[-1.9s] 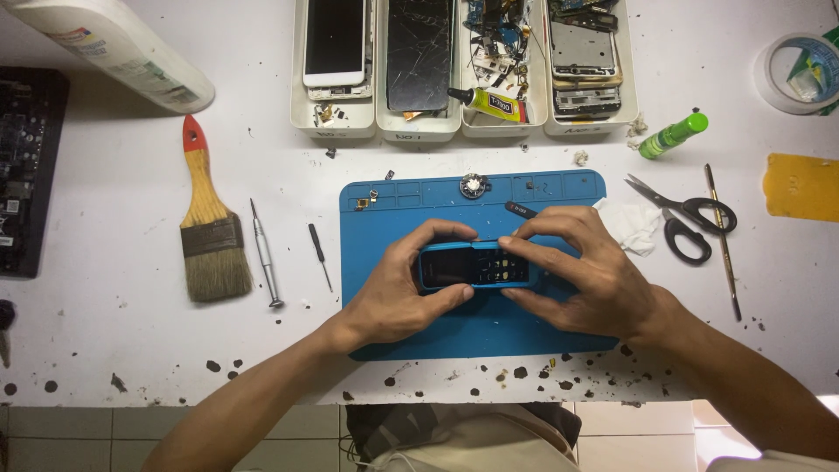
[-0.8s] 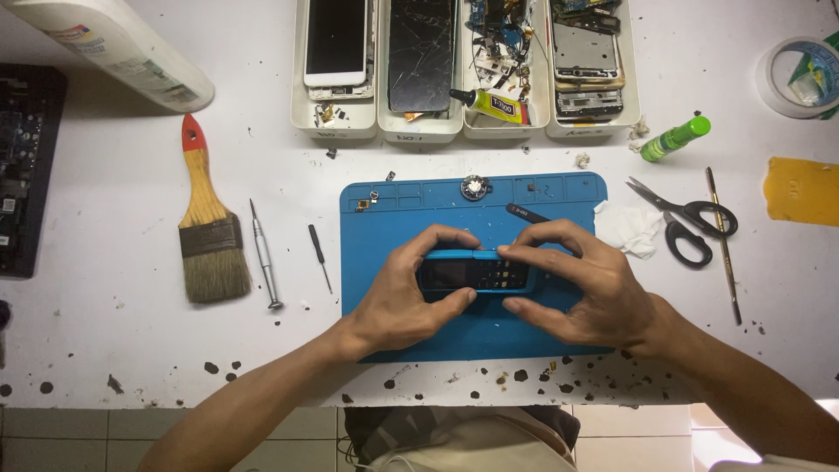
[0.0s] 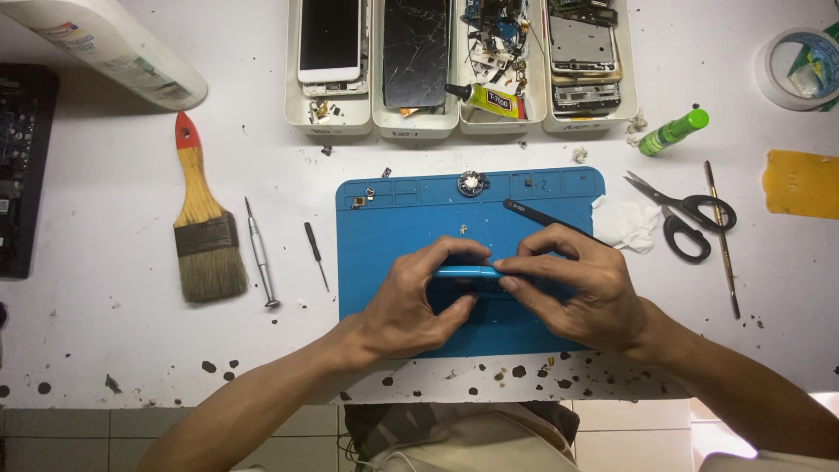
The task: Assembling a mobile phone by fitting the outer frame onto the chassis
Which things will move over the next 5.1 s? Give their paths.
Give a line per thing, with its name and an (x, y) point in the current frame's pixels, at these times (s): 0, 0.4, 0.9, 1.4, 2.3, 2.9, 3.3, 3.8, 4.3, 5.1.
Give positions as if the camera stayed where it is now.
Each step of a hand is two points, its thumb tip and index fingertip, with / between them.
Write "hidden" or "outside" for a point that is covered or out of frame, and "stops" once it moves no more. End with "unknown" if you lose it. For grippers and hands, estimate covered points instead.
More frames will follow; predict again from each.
left hand: (469, 296)/(490, 251) (470, 296)/(491, 249) (467, 295)/(491, 252) (469, 299)/(494, 260) (470, 309)/(476, 255) (485, 299)/(490, 253) (485, 288)/(494, 258) (482, 283)/(492, 265) (478, 277)/(485, 266) (473, 267)/(478, 257)
right hand: (508, 279)/(497, 267) (506, 276)/(493, 259) (506, 278)/(492, 268) (508, 283)/(495, 270) (491, 324)/(488, 251) (501, 298)/(500, 242) (509, 286)/(504, 261) (510, 285)/(501, 264) (511, 287)/(499, 237) (532, 266)/(521, 246)

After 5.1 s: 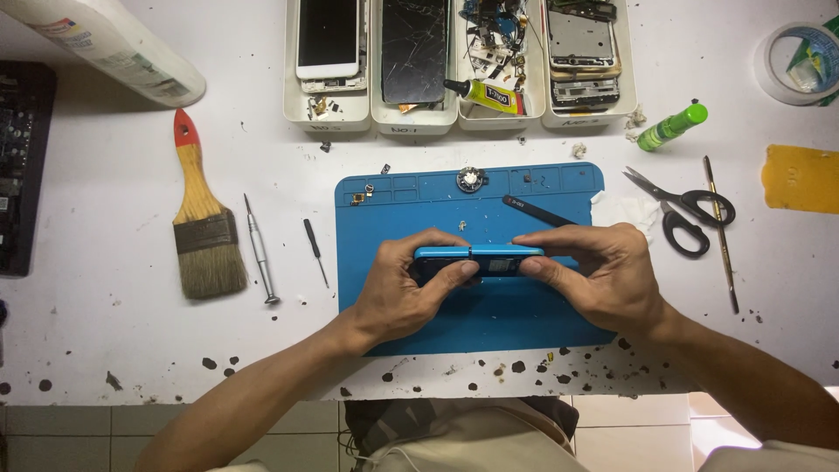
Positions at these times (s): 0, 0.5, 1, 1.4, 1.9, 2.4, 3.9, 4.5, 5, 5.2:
blue and black keypad phone: (478, 260) (474, 265) (477, 276) (477, 277) (487, 281) (487, 278) (494, 280) (495, 302) (492, 283) (488, 288)
left hand: (472, 264)/(478, 253) (466, 267)/(471, 255) (469, 271)/(473, 261) (462, 263)/(464, 232) (459, 259)/(474, 253) (474, 279)/(478, 260) (482, 301)/(477, 260) (489, 325)/(506, 270) (477, 294)/(506, 260) (459, 268)/(493, 279)
right hand: (531, 262)/(520, 242) (524, 265)/(504, 248) (482, 300)/(483, 255) (478, 295)/(474, 245) (482, 306)/(482, 249) (496, 286)/(486, 263) (498, 307)/(511, 235) (498, 330)/(496, 271) (497, 295)/(490, 268) (495, 281)/(493, 281)

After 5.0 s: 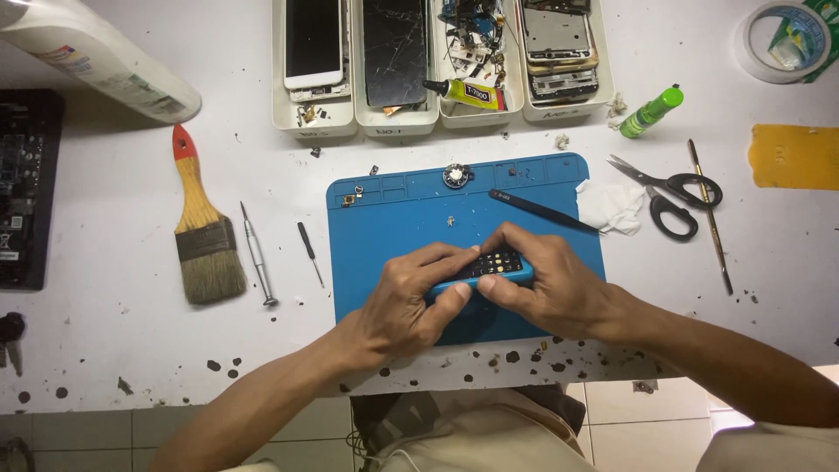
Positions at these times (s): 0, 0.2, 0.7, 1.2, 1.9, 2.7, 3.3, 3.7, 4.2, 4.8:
blue and black keypad phone: (477, 273) (474, 278) (478, 275) (475, 278) (477, 289) (485, 312) (477, 284) (477, 255) (472, 258) (468, 253)
left hand: (462, 283)/(489, 250) (443, 259)/(479, 269) (476, 295)/(475, 244) (476, 299)/(474, 246) (474, 312)/(475, 260) (483, 327)/(494, 280) (478, 313)/(481, 255) (444, 260)/(453, 224) (448, 267)/(453, 274) (457, 268)/(463, 226)
right hand: (482, 284)/(477, 259) (481, 271)/(481, 272) (505, 235)/(501, 291) (491, 302)/(479, 244) (491, 319)/(497, 268) (490, 343)/(517, 303) (488, 313)/(504, 270) (494, 249)/(481, 244) (503, 268)/(485, 232) (491, 268)/(484, 228)

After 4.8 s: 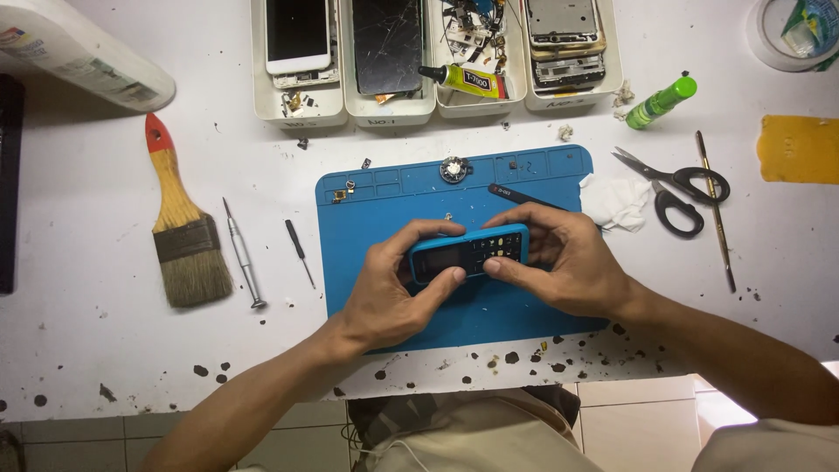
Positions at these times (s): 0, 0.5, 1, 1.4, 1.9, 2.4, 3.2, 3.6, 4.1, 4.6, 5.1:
blue and black keypad phone: (468, 254) (459, 260) (468, 259) (464, 242) (469, 243) (469, 244) (467, 245) (466, 256) (467, 271) (480, 251) (484, 274)
left hand: (457, 270)/(463, 226) (459, 263)/(458, 242) (460, 266)/(459, 246) (459, 255)/(452, 233) (465, 263)/(457, 198) (468, 262)/(459, 196) (466, 260)/(458, 191) (447, 247)/(471, 205) (444, 241)/(479, 231) (443, 281)/(471, 231) (449, 270)/(462, 244)
right hand: (492, 269)/(485, 226) (479, 282)/(476, 229) (489, 280)/(486, 233) (488, 268)/(501, 186) (492, 270)/(489, 186) (491, 270)/(488, 186) (494, 267)/(489, 194) (483, 267)/(483, 211) (471, 285)/(460, 240) (498, 248)/(488, 237) (486, 295)/(480, 238)

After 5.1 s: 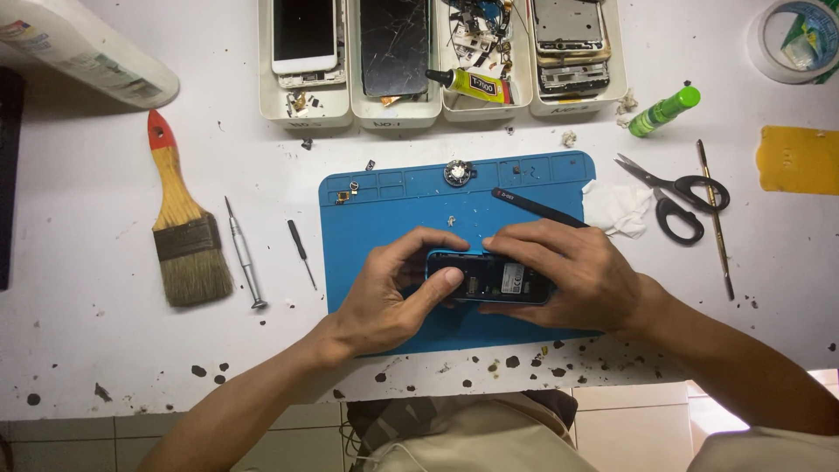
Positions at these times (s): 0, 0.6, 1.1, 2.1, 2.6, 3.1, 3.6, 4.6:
blue and black keypad phone: (488, 278) (493, 279) (488, 278) (485, 307) (486, 296) (486, 308) (475, 283) (477, 302)
left hand: (453, 274)/(467, 248) (460, 272)/(473, 246) (463, 276)/(467, 242) (482, 327)/(490, 279) (477, 320)/(483, 266) (477, 338)/(484, 276) (468, 302)/(473, 261) (475, 323)/(466, 283)
right hand: (490, 299)/(485, 242) (486, 299)/(484, 247) (485, 298)/(481, 247) (491, 326)/(477, 277) (498, 330)/(484, 268) (494, 336)/(477, 279) (491, 311)/(480, 242) (491, 323)/(485, 275)

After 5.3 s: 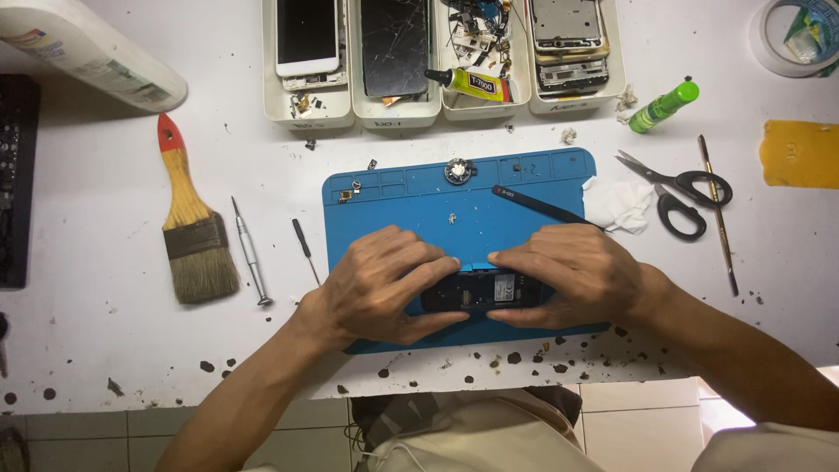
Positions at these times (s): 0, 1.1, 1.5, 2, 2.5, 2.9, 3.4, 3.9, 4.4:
left hand: (470, 309)/(464, 267) (476, 313)/(470, 268) (473, 310)/(466, 262) (473, 309)/(468, 261) (475, 306)/(471, 259) (475, 314)/(479, 269) (479, 319)/(483, 274) stops
right hand: (493, 310)/(487, 260) (500, 271)/(487, 266) (508, 266)/(491, 259) (509, 264)/(491, 259) (499, 307)/(489, 255) (498, 314)/(490, 265) (499, 320)/(487, 271) (500, 326)/(487, 268) (498, 315)/(486, 278)

